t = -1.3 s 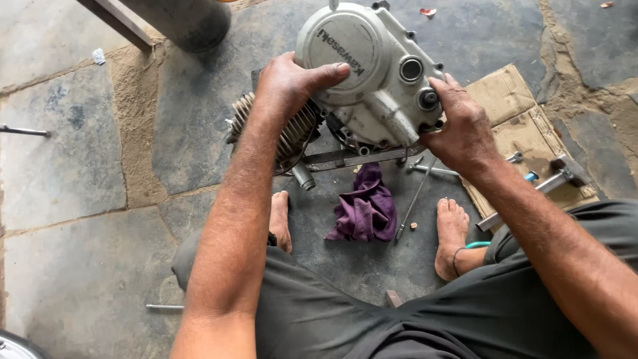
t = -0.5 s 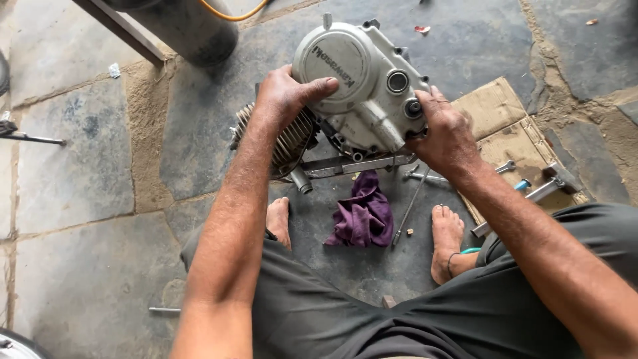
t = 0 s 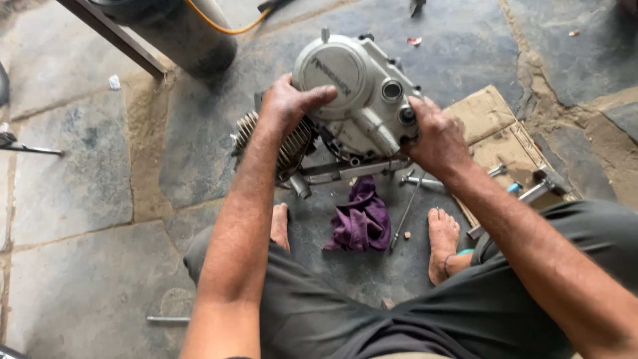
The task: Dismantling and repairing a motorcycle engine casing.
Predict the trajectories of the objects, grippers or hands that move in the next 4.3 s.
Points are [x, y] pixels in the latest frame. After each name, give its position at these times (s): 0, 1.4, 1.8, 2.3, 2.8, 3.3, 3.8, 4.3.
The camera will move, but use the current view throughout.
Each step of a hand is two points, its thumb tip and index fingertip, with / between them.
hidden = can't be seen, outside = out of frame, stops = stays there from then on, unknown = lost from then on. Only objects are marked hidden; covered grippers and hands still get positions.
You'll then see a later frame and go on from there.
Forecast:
silver Kawasaki engine cover: [356, 97] [362, 94] [362, 93] [358, 94] [354, 83] [353, 87] stops
left hand: [335, 94]/[320, 84] [328, 91]/[298, 86] [330, 93]/[301, 88] [328, 91]/[296, 85] [319, 88]/[288, 79] stops
right hand: [402, 142]/[409, 98] [384, 70]/[378, 51] [388, 55]/[379, 51] [388, 51]/[377, 50] [383, 45]/[371, 46] [411, 36]/[407, 31] [375, 163]/[372, 167] [388, 150]/[375, 167]

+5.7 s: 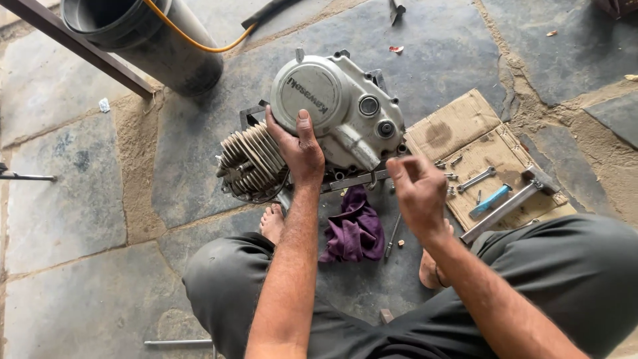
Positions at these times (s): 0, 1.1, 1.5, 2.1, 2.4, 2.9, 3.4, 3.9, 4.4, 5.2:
engine block with finned cylinder: [258, 159] [258, 159] [258, 159] [258, 159] [258, 159] [258, 159] [258, 159] [258, 159] [247, 152] [250, 143]
left hand: [301, 115]/[269, 109] [302, 117]/[271, 110] [301, 116]/[269, 109] [301, 118]/[268, 110] [302, 117]/[269, 110] [302, 116]/[270, 109] [302, 117]/[270, 109] [296, 106]/[259, 110] [302, 110]/[287, 123] [296, 107]/[281, 124]
right hand: [395, 160]/[401, 160] [392, 161]/[392, 165] [387, 169]/[383, 171] [387, 153]/[393, 157] [385, 161]/[384, 171] [379, 170]/[380, 163] [391, 164]/[392, 164] [458, 102]/[441, 111] [389, 85]/[381, 107] [378, 97]/[374, 98]

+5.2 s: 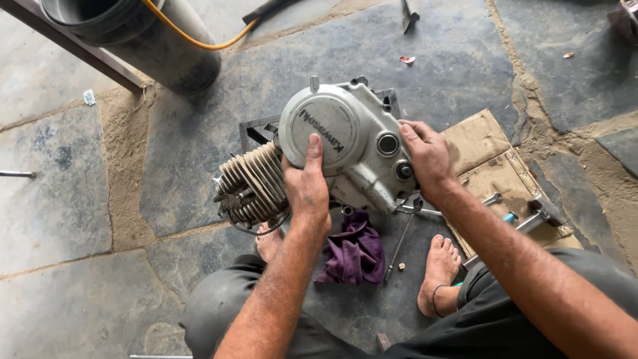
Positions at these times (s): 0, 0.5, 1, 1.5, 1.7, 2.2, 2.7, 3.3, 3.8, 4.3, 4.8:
engine block with finned cylinder: [259, 182] [284, 186] stops
left hand: [312, 140]/[291, 148] [279, 94]/[263, 90] [322, 99]/[308, 75] [300, 78]/[321, 81] [302, 77]/[320, 82] [306, 75]/[322, 85] [309, 83]/[321, 87] [304, 79]/[318, 87] [311, 80]/[318, 87] [317, 94]/[317, 86] [323, 97]/[304, 95]
right hand: [403, 127]/[396, 124] [438, 187]/[424, 156] [370, 217]/[419, 154] [366, 217]/[410, 156] [366, 216]/[409, 157] [367, 214]/[409, 156] [368, 218]/[410, 159] [369, 217]/[411, 159] [366, 221]/[408, 162] [368, 223]/[409, 164] [367, 224]/[409, 158]

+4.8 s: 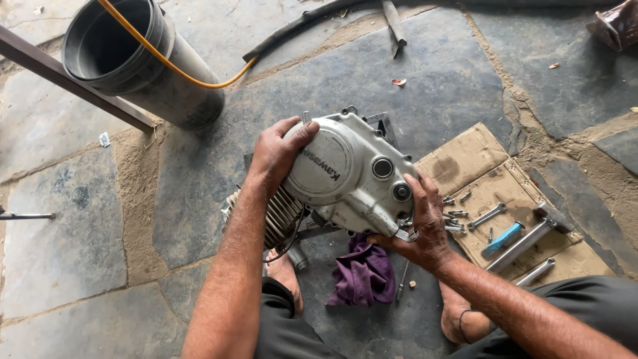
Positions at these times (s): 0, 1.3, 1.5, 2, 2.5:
left hand: [314, 125]/[297, 123] [314, 134]/[300, 122] [312, 130]/[302, 122] [311, 130]/[303, 123] [315, 130]/[314, 130]
right hand: [370, 245]/[404, 177] [374, 246]/[413, 178] [424, 227]/[446, 187] [415, 225]/[404, 203] [421, 208]/[411, 207]

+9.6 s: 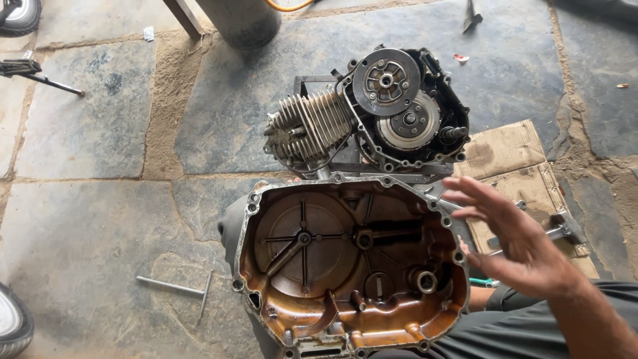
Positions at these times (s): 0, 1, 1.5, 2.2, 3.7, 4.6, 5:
silver Kawasaki engine cover: [349, 267] [363, 260] [422, 215] [472, 120] [416, 102] [407, 103] [402, 104]
left hand: outside/[237, 339] [231, 235]/[292, 153] [294, 176]/[333, 66] [410, 69]/[404, 63] [369, 42]/[367, 51] [366, 53]/[358, 61] [369, 55]/[358, 56]
right hand: [471, 258]/[460, 185] [444, 283]/[433, 279] [494, 298]/[508, 240] [576, 145]/[527, 143] [461, 189]/[506, 121] [426, 179]/[489, 131] [422, 183]/[479, 138]

